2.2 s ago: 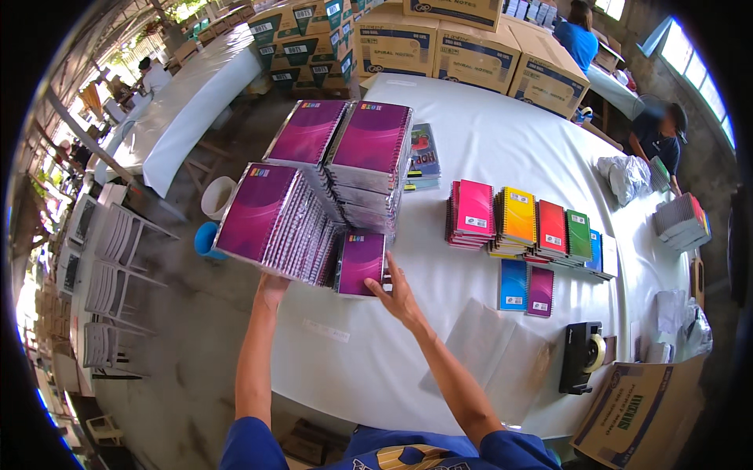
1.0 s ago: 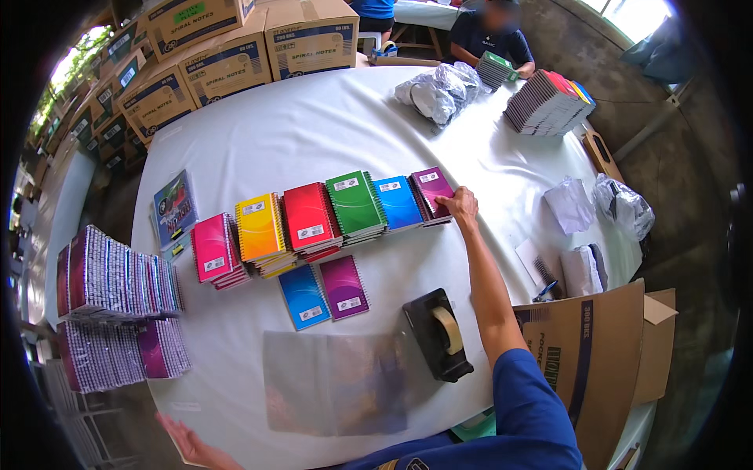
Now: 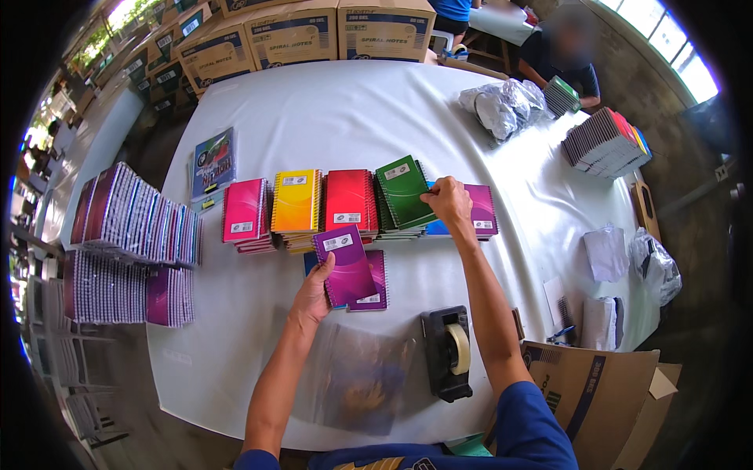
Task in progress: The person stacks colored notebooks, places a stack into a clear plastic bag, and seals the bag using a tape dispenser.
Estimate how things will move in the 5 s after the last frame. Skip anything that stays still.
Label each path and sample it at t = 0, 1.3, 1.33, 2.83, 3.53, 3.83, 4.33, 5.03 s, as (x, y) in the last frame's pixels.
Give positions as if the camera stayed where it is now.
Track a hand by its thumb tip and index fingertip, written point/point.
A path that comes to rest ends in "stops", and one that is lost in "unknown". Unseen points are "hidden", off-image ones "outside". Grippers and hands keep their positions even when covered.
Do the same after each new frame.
purple spiral notebook: (345, 266) (318, 263) (315, 265) hidden hidden hidden hidden hidden
green spiral notebook: (406, 192) (327, 301) (324, 302) hidden hidden hidden hidden hidden
red spiral notebook: (348, 199) (345, 227) (336, 247) hidden hidden hidden hidden hidden
yellow spiral notebook: (295, 201) (295, 201) (295, 201) (255, 298) hidden hidden hidden hidden
pink spiral notebook: (244, 210) (244, 210) (244, 210) (232, 243) (305, 288) (323, 280) hidden hidden
green spiral notebook: hidden (393, 189) (393, 189) (393, 189) (431, 198) (345, 257) (314, 278) hidden
red spiral notebook: hidden (342, 200) (342, 200) (342, 200) (342, 200) (342, 200) (356, 195) (283, 278)
yellow spiral notebook: hidden hidden hidden (296, 198) (296, 198) (296, 198) (296, 198) (317, 191)
left hand: (333, 254)/(351, 249) (303, 283)/(331, 282) (298, 283)/(330, 281) (223, 284)/(253, 278) (277, 289)/(303, 277) (297, 283)/(325, 268) (296, 288)/(314, 275) (263, 287)/(286, 271)
right hand: (418, 198)/(435, 196) (363, 233)/(346, 228) (354, 241)/(337, 240) (233, 221)/(222, 216) (436, 201)/(454, 202) (360, 253)/(373, 249) (369, 209)/(387, 205) (329, 197)/(349, 196)

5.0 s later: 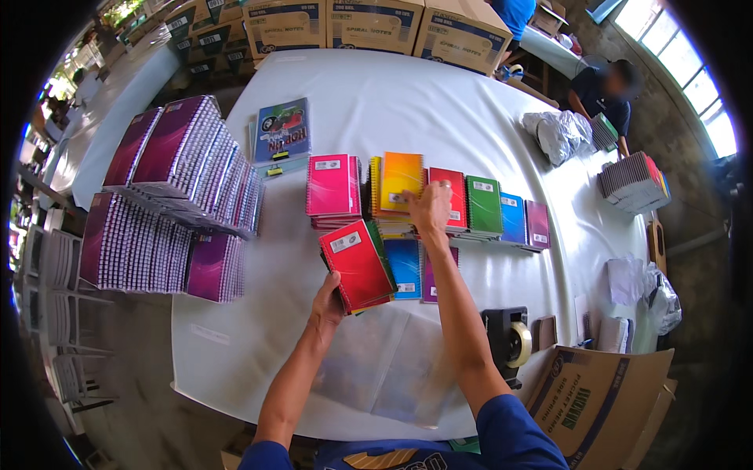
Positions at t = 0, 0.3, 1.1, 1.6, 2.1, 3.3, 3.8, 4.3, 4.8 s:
red spiral notebook: (356, 264) (331, 271) hidden hidden hidden hidden hidden hidden hidden
yellow spiral notebook: (401, 182) (358, 245) (326, 272) (349, 292) (436, 328) hidden hidden hidden hidden
pink spiral notebook: (329, 184) (329, 184) (334, 178) (352, 247) (414, 291) hidden hidden hidden hidden
blue spiral notebook: (512, 219) (512, 219) (512, 219) (512, 219) (500, 216) hidden hidden hidden (388, 360)
stack of assorted colored notebooks: hidden hidden hidden hidden hidden (403, 362) (396, 354) (383, 373) (386, 359)
left hand: (333, 271)/(350, 257) (316, 274)/(338, 260) (303, 277)/(320, 266) (308, 280)/(340, 268) (384, 294)/(406, 285) (385, 389)/(387, 318) (389, 373)/(378, 314) (361, 375)/(369, 342) (377, 357)/(373, 346)
right hand: (409, 190)/(428, 192) (376, 258)/(390, 260) (341, 190)/(363, 179) (361, 262)/(375, 269) (497, 225)/(516, 224) (391, 381)/(422, 336) (380, 376)/(414, 342) (383, 384)/(402, 361) (390, 364)/(409, 355)

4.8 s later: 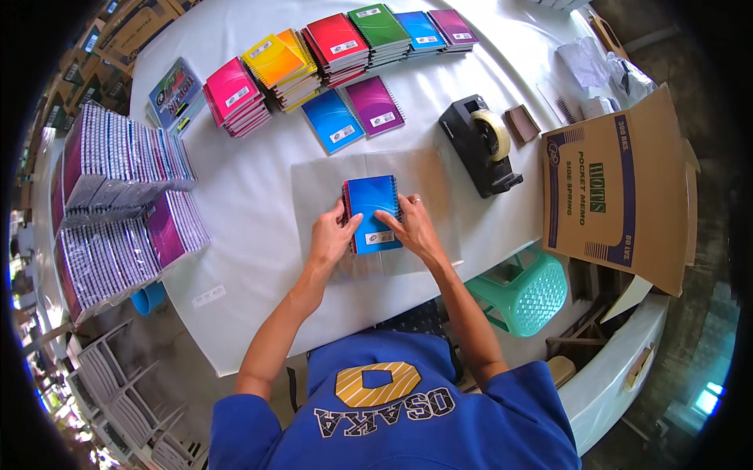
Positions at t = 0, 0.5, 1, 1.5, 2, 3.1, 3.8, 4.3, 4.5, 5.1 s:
left hand: (359, 215)/(352, 208) (363, 213)/(357, 202) (343, 222)/(338, 214) (337, 223)/(328, 209) (362, 207)/(347, 181) (367, 216)/(344, 181) (360, 205)/(345, 181) (370, 214)/(345, 181) stops
right hand: (375, 214)/(393, 199) (377, 211)/(392, 201) (446, 230)/(458, 231) (447, 231)/(455, 232) (394, 238)/(396, 236) (372, 273)/(371, 262) (392, 255)/(390, 255) (453, 248)/(462, 244) stops

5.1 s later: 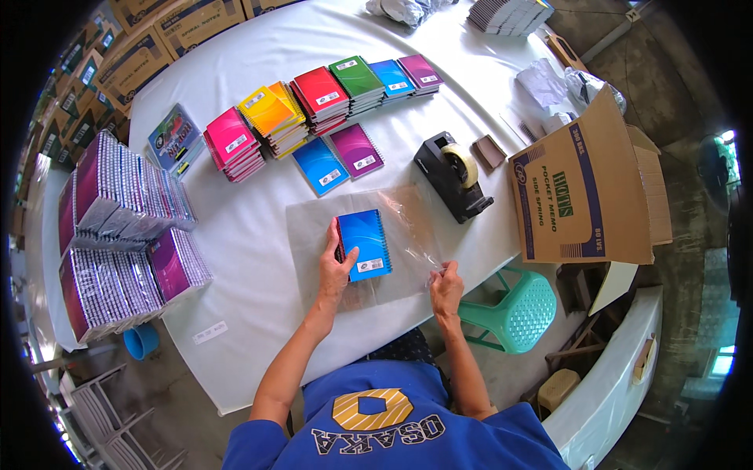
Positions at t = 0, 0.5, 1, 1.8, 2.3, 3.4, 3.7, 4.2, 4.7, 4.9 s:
left hand: (358, 248)/(335, 219) (357, 248)/(344, 222) (368, 256)/(345, 222) (368, 253)/(350, 220) (364, 254)/(330, 222) (358, 257)/(323, 227) (359, 258)/(325, 225) (361, 257)/(323, 224) (314, 309)/(291, 298) (320, 306)/(303, 292)
right hand: (435, 272)/(443, 266) (372, 283)/(367, 268) (379, 258)/(367, 267) (430, 247)/(425, 222) (360, 182)/(360, 180) (433, 267)/(425, 253) (396, 257)/(392, 252) (365, 252)/(360, 246) (363, 257)/(352, 246) (364, 256)/(353, 247)

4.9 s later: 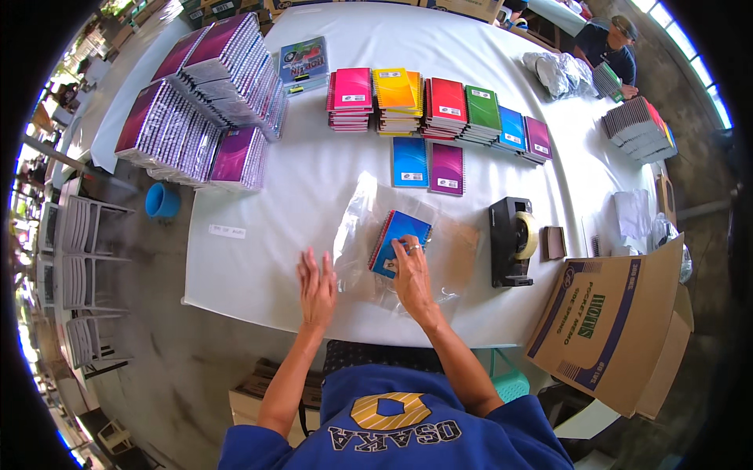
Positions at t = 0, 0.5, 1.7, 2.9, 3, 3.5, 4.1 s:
left hand: (334, 275)/(328, 253) (352, 298)/(373, 287) (376, 232)/(378, 233) (366, 248)/(364, 239) (365, 248)/(371, 252) (371, 259)/(343, 233) (379, 260)/(356, 240)
right hand: (399, 260)/(395, 246) (374, 260)/(381, 261) (374, 275)/(381, 271) (372, 278)/(379, 274) (376, 282)/(383, 279) stops

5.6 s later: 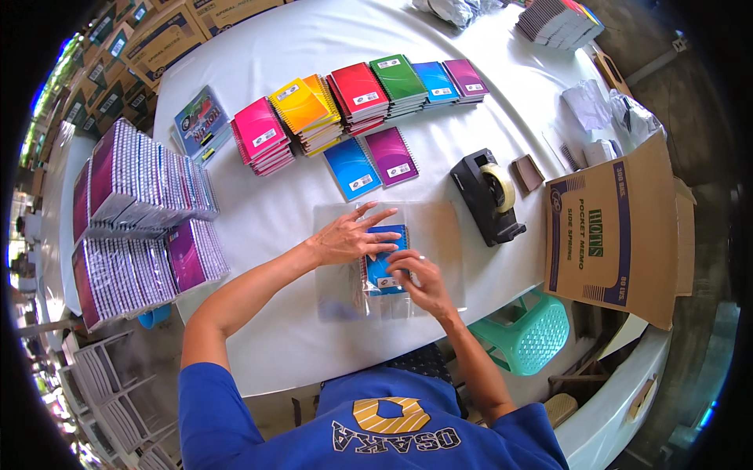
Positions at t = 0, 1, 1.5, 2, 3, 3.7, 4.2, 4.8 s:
left hand: (373, 252)/(394, 250) (383, 255)/(410, 237) (371, 254)/(424, 208) (373, 257)/(419, 201) (374, 234)/(345, 209) (373, 288)/(392, 266) (370, 297)/(370, 277) (380, 271)/(380, 242)
right hand: (394, 277)/(391, 272) (405, 315)/(378, 307) (510, 220)/(514, 224) (522, 253)/(529, 250) (389, 263)/(408, 233) (415, 288)/(413, 256) (406, 293)/(407, 271) (397, 269)/(402, 256)

